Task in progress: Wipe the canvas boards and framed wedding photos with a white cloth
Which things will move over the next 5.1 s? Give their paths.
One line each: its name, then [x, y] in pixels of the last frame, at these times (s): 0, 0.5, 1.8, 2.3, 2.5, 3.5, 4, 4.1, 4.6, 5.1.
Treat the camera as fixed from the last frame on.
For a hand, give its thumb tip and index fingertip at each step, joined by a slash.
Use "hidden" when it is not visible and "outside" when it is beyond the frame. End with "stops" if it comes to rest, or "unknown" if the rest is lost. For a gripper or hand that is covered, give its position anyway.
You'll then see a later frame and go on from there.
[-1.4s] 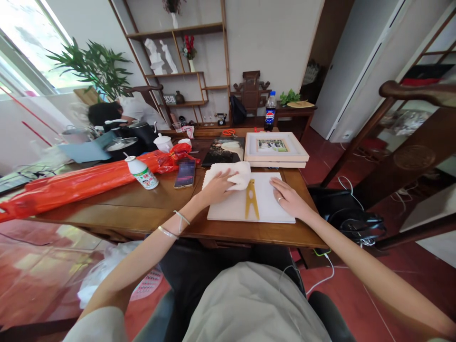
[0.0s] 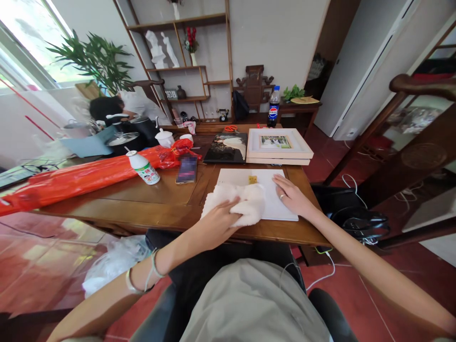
white cloth: [236, 203] [242, 181] [262, 215] [260, 205] [262, 211] [242, 186] [233, 174] [232, 174] [230, 197] [230, 170]
left hand: [240, 221]/[242, 218] [252, 198]/[253, 197] [277, 238]/[277, 234] [278, 226]/[281, 220] [281, 232]/[282, 228] unknown

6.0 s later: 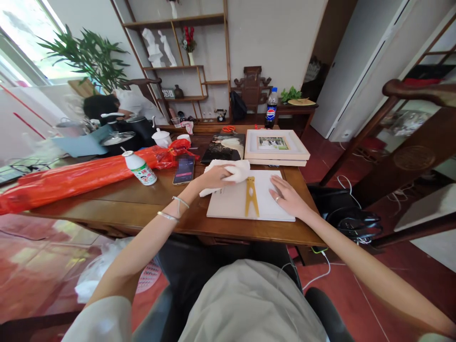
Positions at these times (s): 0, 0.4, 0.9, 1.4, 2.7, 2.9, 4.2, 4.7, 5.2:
white cloth: [227, 174] [230, 194] [229, 173] [227, 202] [238, 177] [240, 173] [255, 208] [256, 189] [256, 174]
left hand: [235, 184]/[224, 186] [228, 206]/[228, 211] [231, 182]/[233, 181] [224, 218]/[232, 219] [249, 191]/[249, 189] [256, 178]/[253, 177] [273, 227]/[273, 216] unknown

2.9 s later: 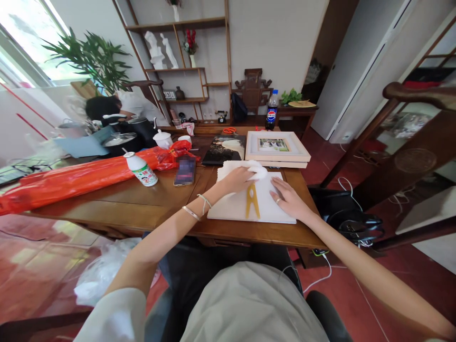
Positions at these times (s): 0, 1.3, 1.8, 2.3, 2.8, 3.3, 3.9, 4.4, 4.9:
white cloth: [242, 174] [256, 209] [257, 191] [257, 175] [254, 201] [250, 181] [245, 197] [237, 194] [232, 182]
left hand: [257, 180]/[254, 179] [275, 229]/[274, 218] unknown

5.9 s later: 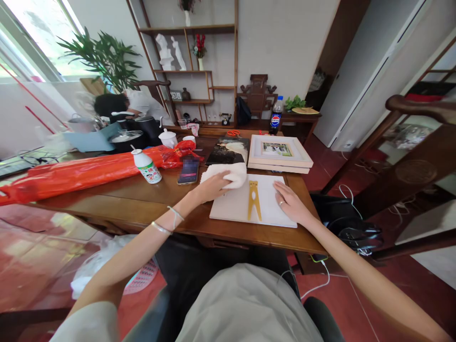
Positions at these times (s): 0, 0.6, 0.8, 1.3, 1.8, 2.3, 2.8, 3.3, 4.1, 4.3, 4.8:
white cloth: [226, 177] [227, 208] [226, 181] [254, 178] [256, 204] [252, 191] [268, 181] [249, 184] [251, 191] [249, 212] [235, 187]
left hand: [229, 188]/[231, 185] [231, 227]/[232, 224] [230, 195]/[230, 194] [266, 183]/[260, 182] [272, 221]/[270, 217] [266, 201]/[266, 199] [279, 183]/[280, 182] [254, 200]/[256, 198] [256, 206]/[259, 204] [254, 230]/[257, 228] [238, 203]/[242, 204]

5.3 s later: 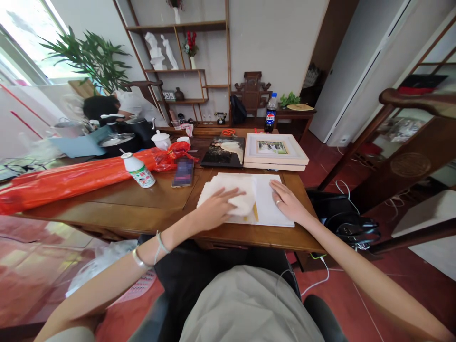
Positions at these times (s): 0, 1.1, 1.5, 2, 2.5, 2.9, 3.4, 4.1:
white cloth: [228, 195] [226, 179] [248, 178] [224, 186] [225, 189] [240, 195] [245, 187] [248, 191]
left hand: [229, 211]/[236, 213] [234, 188]/[233, 187] [259, 183]/[256, 182] [230, 200]/[233, 197] [233, 202]/[234, 200] [249, 214]/[253, 211] [256, 202]/[258, 199] [258, 203]/[262, 201]

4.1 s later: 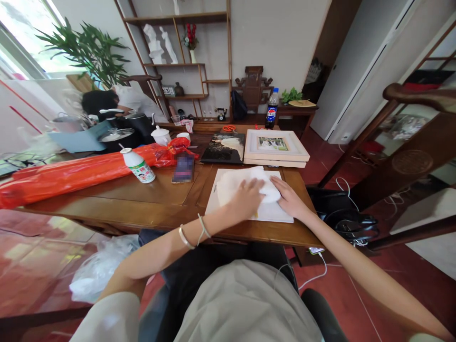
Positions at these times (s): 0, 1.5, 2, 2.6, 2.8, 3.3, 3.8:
white cloth: [248, 187] [226, 172] [224, 198] [223, 191] [222, 208] [225, 172] [233, 200]
left hand: [258, 199]/[262, 197] [231, 183]/[234, 184] [232, 211]/[229, 211] [235, 212]/[233, 207] [231, 232]/[229, 227] [234, 186]/[234, 183] [244, 219]/[243, 215]

